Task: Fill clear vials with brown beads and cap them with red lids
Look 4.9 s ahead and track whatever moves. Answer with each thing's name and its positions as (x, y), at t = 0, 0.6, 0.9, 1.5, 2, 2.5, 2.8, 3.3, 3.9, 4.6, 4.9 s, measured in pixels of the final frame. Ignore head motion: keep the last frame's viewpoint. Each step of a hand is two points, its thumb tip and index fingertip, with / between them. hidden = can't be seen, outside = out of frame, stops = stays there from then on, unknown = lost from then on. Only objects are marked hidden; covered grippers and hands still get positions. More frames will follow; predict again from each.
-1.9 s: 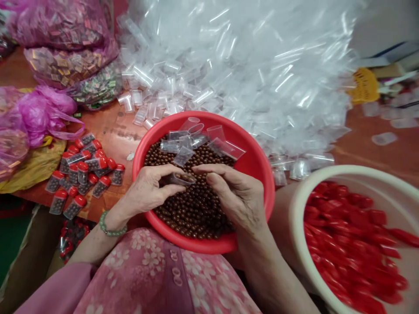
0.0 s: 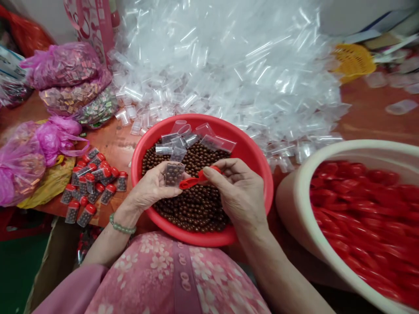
clear vial with brown beads: (174, 174) (167, 170) (172, 172) (170, 164) (174, 167) (173, 167) (173, 170) (170, 172) (170, 174) (173, 167) (173, 167)
red plastic lid: (200, 178) (180, 174) (184, 181) (201, 164) (202, 161) (192, 162) (200, 155) (174, 163) (175, 165) (177, 154) (175, 155)
left hand: (187, 194)/(183, 169) (186, 184)/(178, 169) (186, 186)/(189, 177) (175, 172)/(183, 169) (183, 173)/(185, 166) (184, 175)/(185, 168) (182, 177)/(186, 168) (184, 180)/(187, 178) (182, 175)/(181, 179) (172, 163)/(182, 168) (176, 167)/(184, 165)
right hand: (203, 168)/(213, 169) (182, 187)/(177, 171) (187, 188)/(174, 180) (202, 166)/(193, 155) (208, 160)/(208, 150) (189, 167)/(190, 156) (195, 156)/(198, 145) (176, 168)/(170, 160) (175, 167)/(170, 163) (174, 161)/(172, 149) (172, 164)/(170, 149)

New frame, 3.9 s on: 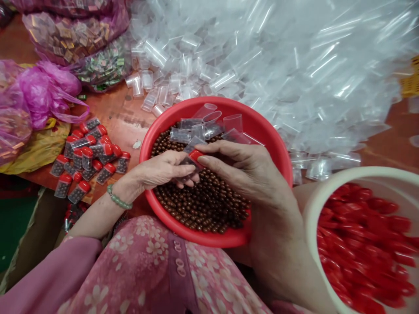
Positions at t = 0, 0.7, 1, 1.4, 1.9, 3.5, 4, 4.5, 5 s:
clear vial with brown beads: (187, 166) (194, 158) (194, 159) (193, 157) (192, 155) (183, 169) hidden hidden hidden
red plastic lid: (196, 157) (203, 143) (201, 145) (202, 143) (203, 140) hidden hidden hidden hidden
clear plastic vial: (197, 142) (197, 142) (197, 142) (197, 142) (197, 142) (197, 142) (197, 142) (194, 140) (184, 160)
left hand: (205, 170)/(198, 173) (198, 154)/(203, 161) (205, 161)/(206, 159) (182, 137)/(191, 137) (192, 146)/(202, 156) (194, 133)/(211, 148) unknown
right hand: (197, 160)/(190, 153) (197, 152)/(197, 135) (192, 155)/(194, 135) unknown

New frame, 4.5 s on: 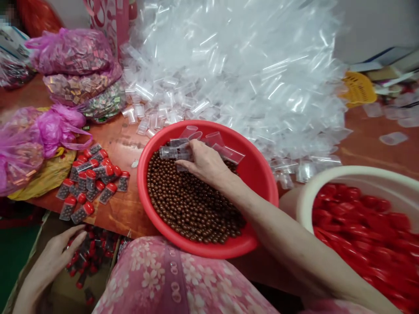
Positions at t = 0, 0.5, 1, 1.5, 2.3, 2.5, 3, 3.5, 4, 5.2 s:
clear plastic vial: (184, 157) (178, 175) (186, 179) (178, 188) (188, 187) (185, 180) (188, 177) (183, 169) (182, 179) (182, 182)
red plastic lid: (226, 183) (226, 183) hidden hidden hidden hidden (232, 180) (235, 167) (197, 192) (192, 199)
right hand: (177, 161)/(182, 152) (177, 181)/(169, 169) (191, 183)/(188, 183) (178, 197)/(165, 186) (191, 200)/(177, 177) (193, 207)/(194, 153) (241, 185)/(231, 180) (228, 179)/(225, 177) (197, 202)/(191, 205) (187, 205)/(187, 208)

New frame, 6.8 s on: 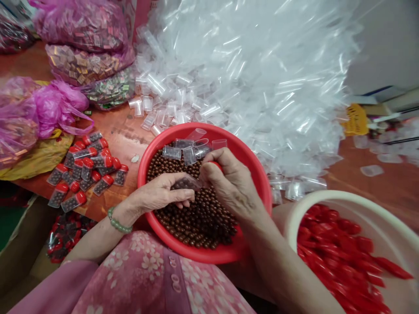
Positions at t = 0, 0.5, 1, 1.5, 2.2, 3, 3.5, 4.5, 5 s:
clear plastic vial: (187, 184) (181, 181) (181, 187) (179, 182) (176, 185) (172, 183) (196, 169) (172, 242) (84, 230)
red plastic lid: (215, 165) (205, 168) (195, 171) (185, 174) (180, 175) (175, 171) (210, 158) (177, 231) (87, 217)
left hand: (202, 195)/(198, 192) (205, 191)/(199, 188) (194, 196)/(196, 196) (199, 189)/(193, 188) (194, 187)/(191, 190) (172, 162)/(178, 172) (154, 145)/(183, 166) (175, 230)/(180, 217) (92, 227)/(95, 217)
right hand: (202, 162)/(204, 168) (185, 162)/(188, 174) (182, 175)/(187, 185) (164, 197)/(176, 166) (168, 192)/(172, 164) (163, 190)/(168, 163) (186, 176)/(213, 145) (166, 238)/(175, 233) (179, 168)/(173, 162)

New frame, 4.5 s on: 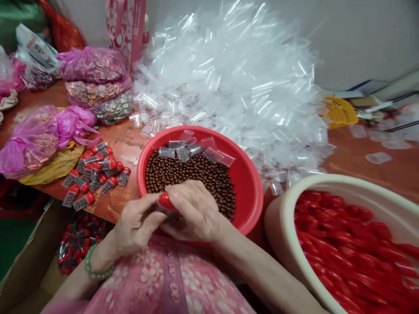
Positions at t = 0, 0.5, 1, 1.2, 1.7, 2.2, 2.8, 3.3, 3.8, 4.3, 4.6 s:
clear plastic vial: (162, 209) (94, 218) hidden hidden hidden hidden hidden hidden hidden hidden hidden
red plastic lid: (166, 201) (97, 207) hidden hidden hidden hidden hidden hidden hidden hidden hidden
clear plastic vial: (167, 153) (167, 153) (166, 159) (173, 162) (179, 172) (167, 175) (175, 173) (166, 164) (173, 167) stops
handful of red lids: hidden hidden hidden hidden hidden hidden hidden hidden hidden (318, 232) (359, 233)
left hand: (165, 202)/(171, 195) (101, 213)/(103, 209) (71, 240)/(71, 242) (88, 224)/(88, 225) (154, 172)/(164, 163) (153, 175)/(161, 155) (179, 179)/(182, 168) (177, 173)/(177, 167) (182, 174)/(179, 169) (184, 174)/(182, 170) (184, 175)/(182, 172)
right hand: (159, 210)/(158, 190) (173, 162)/(168, 159) (167, 165)/(161, 158) (172, 170)/(167, 160) (184, 174)/(180, 177) (168, 183)/(159, 174) (179, 182)/(173, 182) (242, 173)/(233, 169) (297, 247)/(299, 216) (298, 236)/(300, 221) (331, 230)/(350, 224)

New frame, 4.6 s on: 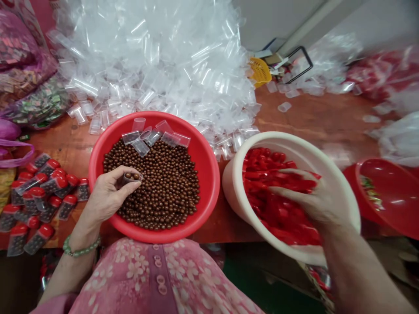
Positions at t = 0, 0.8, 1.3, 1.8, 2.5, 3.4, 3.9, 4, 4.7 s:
handful of red lids: (285, 185) (171, 167) (158, 156) (158, 156) (158, 156) (158, 156) (158, 156) (158, 156) hidden
red plastic lid: hidden (168, 192) (164, 188) (161, 185) (144, 174) (131, 171) (127, 183) (125, 182) (118, 179)
left hand: (142, 182)/(141, 177) (142, 187)/(143, 182) (139, 188)/(142, 181) (141, 189)/(144, 181) (149, 181)/(145, 176) (141, 176)/(139, 169) (143, 182)/(142, 175) (141, 181)/(143, 175) (145, 195)/(148, 182)
right hand: (267, 185)/(277, 175) (172, 170)/(162, 158) (159, 193)/(160, 193) (174, 193)/(167, 199) (159, 155)/(161, 154) (155, 172)/(148, 171) (152, 181)/(135, 185) (149, 181)/(136, 182) (143, 175)/(134, 166)

